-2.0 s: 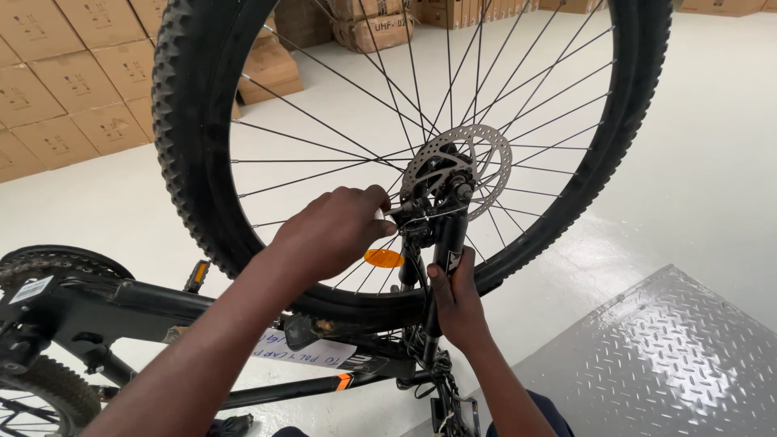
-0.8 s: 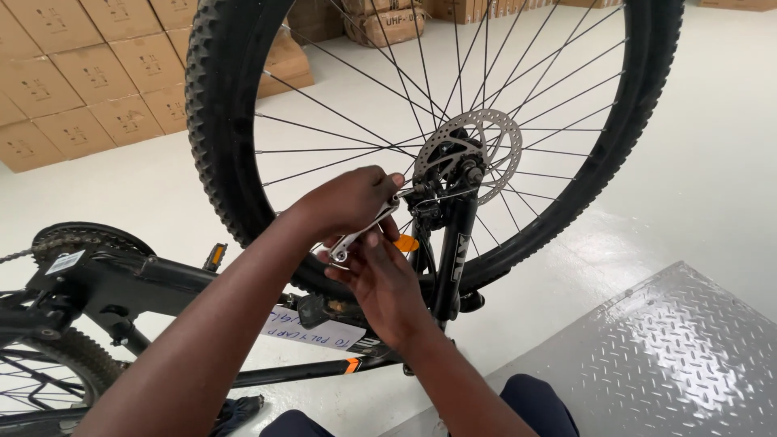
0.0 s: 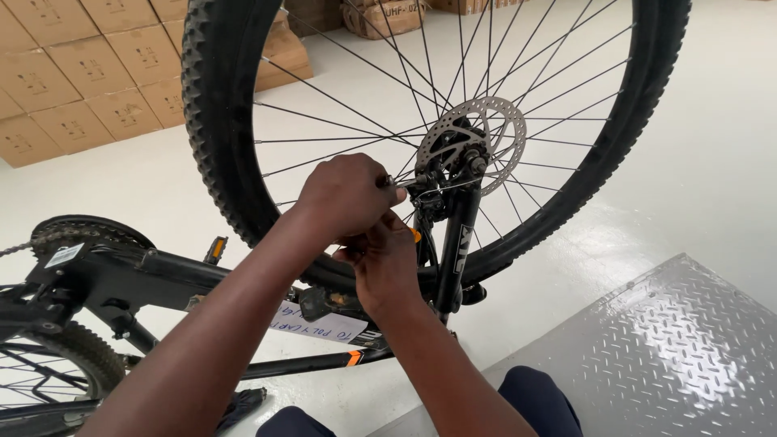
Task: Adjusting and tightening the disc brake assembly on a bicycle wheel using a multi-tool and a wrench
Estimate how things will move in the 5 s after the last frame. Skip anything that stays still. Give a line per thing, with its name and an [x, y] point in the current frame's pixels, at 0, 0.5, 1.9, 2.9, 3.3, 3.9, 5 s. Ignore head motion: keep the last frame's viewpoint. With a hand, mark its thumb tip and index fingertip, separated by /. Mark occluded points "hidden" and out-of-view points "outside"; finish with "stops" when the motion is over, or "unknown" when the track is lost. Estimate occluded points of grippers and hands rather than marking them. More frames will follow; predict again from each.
silver folding multi-tool: [370, 204] [359, 204] [375, 196] [359, 195] [369, 192] [365, 204] [400, 245]
left hand: [395, 193]/[384, 195] [395, 183]/[391, 197] [373, 172]/[363, 162] [356, 180]/[361, 200] [373, 197]/[379, 174] [376, 217]/[369, 193] [396, 216]/[388, 210]
right hand: [360, 212]/[357, 206] [335, 210]/[325, 219] [377, 207]/[374, 188] [378, 195]/[369, 173] [391, 196]/[385, 195] [411, 319]/[401, 317] [443, 240]/[459, 232]

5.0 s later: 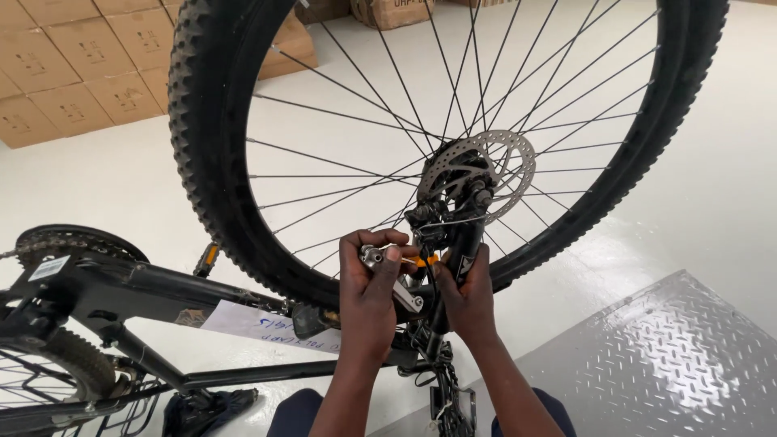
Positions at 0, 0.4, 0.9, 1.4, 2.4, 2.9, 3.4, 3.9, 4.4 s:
silver folding multi-tool: [392, 278] [392, 295] [378, 327] [392, 322] [376, 350] [368, 364] [364, 366] [368, 241] [375, 238]
left hand: [389, 247]/[382, 240] [398, 288]/[386, 269] [371, 281]/[364, 292] [388, 292]/[386, 296] unknown
right hand: [438, 263]/[455, 255] [439, 266]/[454, 259] [440, 296]/[480, 257] [398, 319]/[400, 292] [401, 325]/[393, 345] [381, 335]/[375, 364] [379, 354]/[377, 372] [437, 263]/[464, 242] [428, 260]/[433, 254]

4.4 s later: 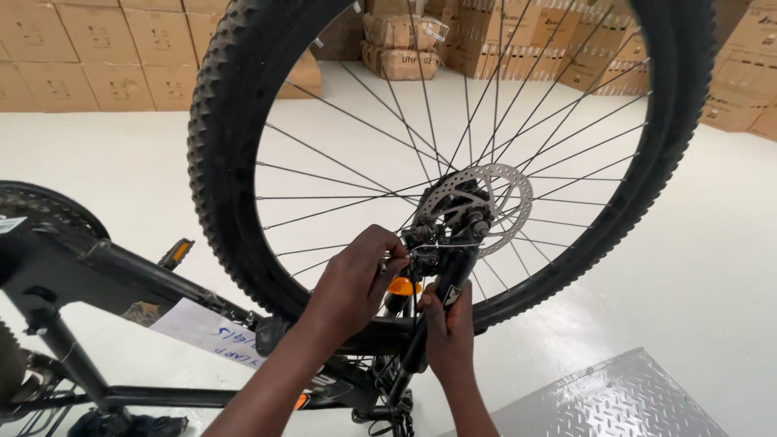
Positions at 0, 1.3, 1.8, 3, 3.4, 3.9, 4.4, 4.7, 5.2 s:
left hand: [398, 262]/[398, 258] [398, 260]/[400, 260] [411, 260]/[406, 249] [389, 222]/[382, 243] [398, 229]/[390, 247] [387, 269]/[393, 258] [402, 275]/[403, 261] [411, 274]/[399, 262] [400, 268]/[401, 262]

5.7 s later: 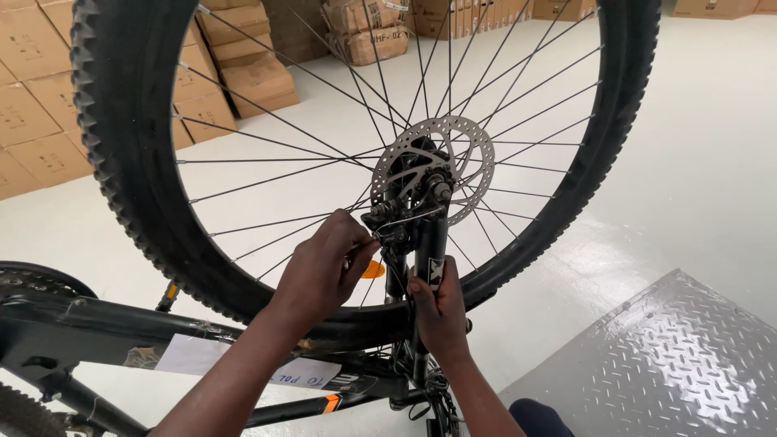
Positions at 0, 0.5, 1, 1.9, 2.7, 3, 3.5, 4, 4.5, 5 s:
silver folding multi-tool: [353, 252] [350, 251] [347, 250] [358, 257] [346, 303] [350, 291] [350, 285] [316, 202] [319, 208] [304, 308]
left hand: [371, 247]/[365, 242] [368, 242]/[361, 245] [355, 263]/[354, 234] [371, 249]/[369, 238] [358, 230]/[354, 230] [358, 216]/[361, 224] [348, 210]/[353, 220] [341, 220]/[333, 229] [334, 217]/[342, 228] [305, 302]/[306, 303]
right hand: [417, 276]/[418, 270] [413, 276]/[419, 272] [413, 277]/[418, 273] [412, 282]/[419, 271] [450, 275]/[413, 266] [454, 278]/[434, 270] [328, 332]/[335, 299] [322, 176]/[333, 157] [422, 276]/[432, 265] [371, 331]/[373, 326]

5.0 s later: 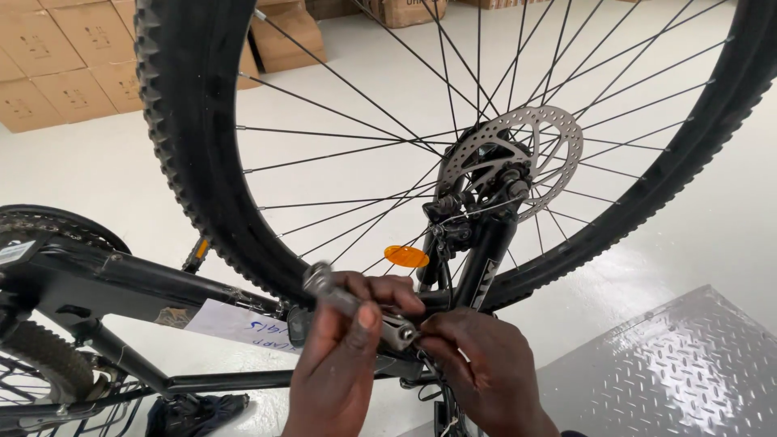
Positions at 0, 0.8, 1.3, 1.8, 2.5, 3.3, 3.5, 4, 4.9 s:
silver folding multi-tool: [361, 308] [378, 262] hidden hidden [408, 216] [386, 223] [396, 210] [389, 222] [392, 216]
left hand: [371, 309]/[368, 307] [390, 271]/[398, 238] [391, 232]/[419, 201] [373, 233]/[419, 197] [395, 223]/[412, 197] [402, 231]/[399, 208] [417, 225]/[409, 216] [403, 235]/[393, 222] [392, 228]/[378, 214]
right hand: [426, 339]/[427, 333] [467, 262]/[504, 233] [464, 270]/[481, 267] [463, 271]/[476, 264] [461, 276]/[478, 264] [458, 278]/[473, 267] stops

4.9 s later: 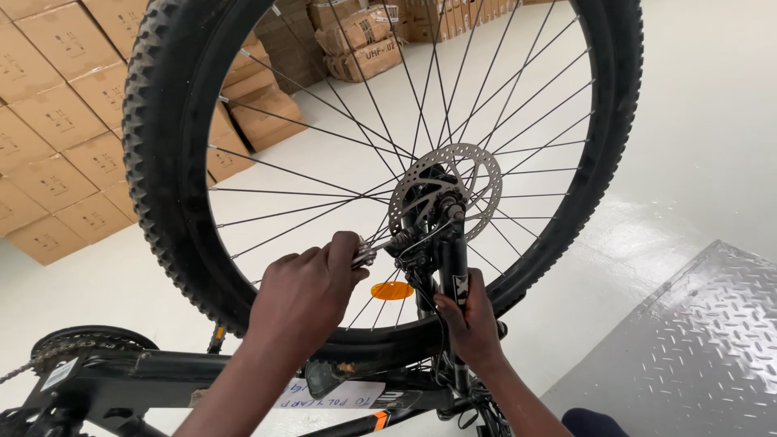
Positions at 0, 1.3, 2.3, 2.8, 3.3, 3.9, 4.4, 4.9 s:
silver folding multi-tool: [356, 257] [360, 260] [353, 256] [358, 254] [350, 254] [346, 258] [346, 268] [346, 274]
left hand: [359, 267]/[343, 259] [367, 250]/[360, 283] [370, 264]/[353, 257] [359, 263]/[341, 260] [362, 272]/[359, 273] [362, 275]/[343, 259] [368, 295]/[344, 264] [352, 241]/[358, 270]
right hand: [439, 294]/[448, 288] [460, 310]/[464, 289] [440, 336]/[423, 328] [434, 319]/[433, 286] [470, 297]/[445, 282] [473, 289]/[443, 278] stops

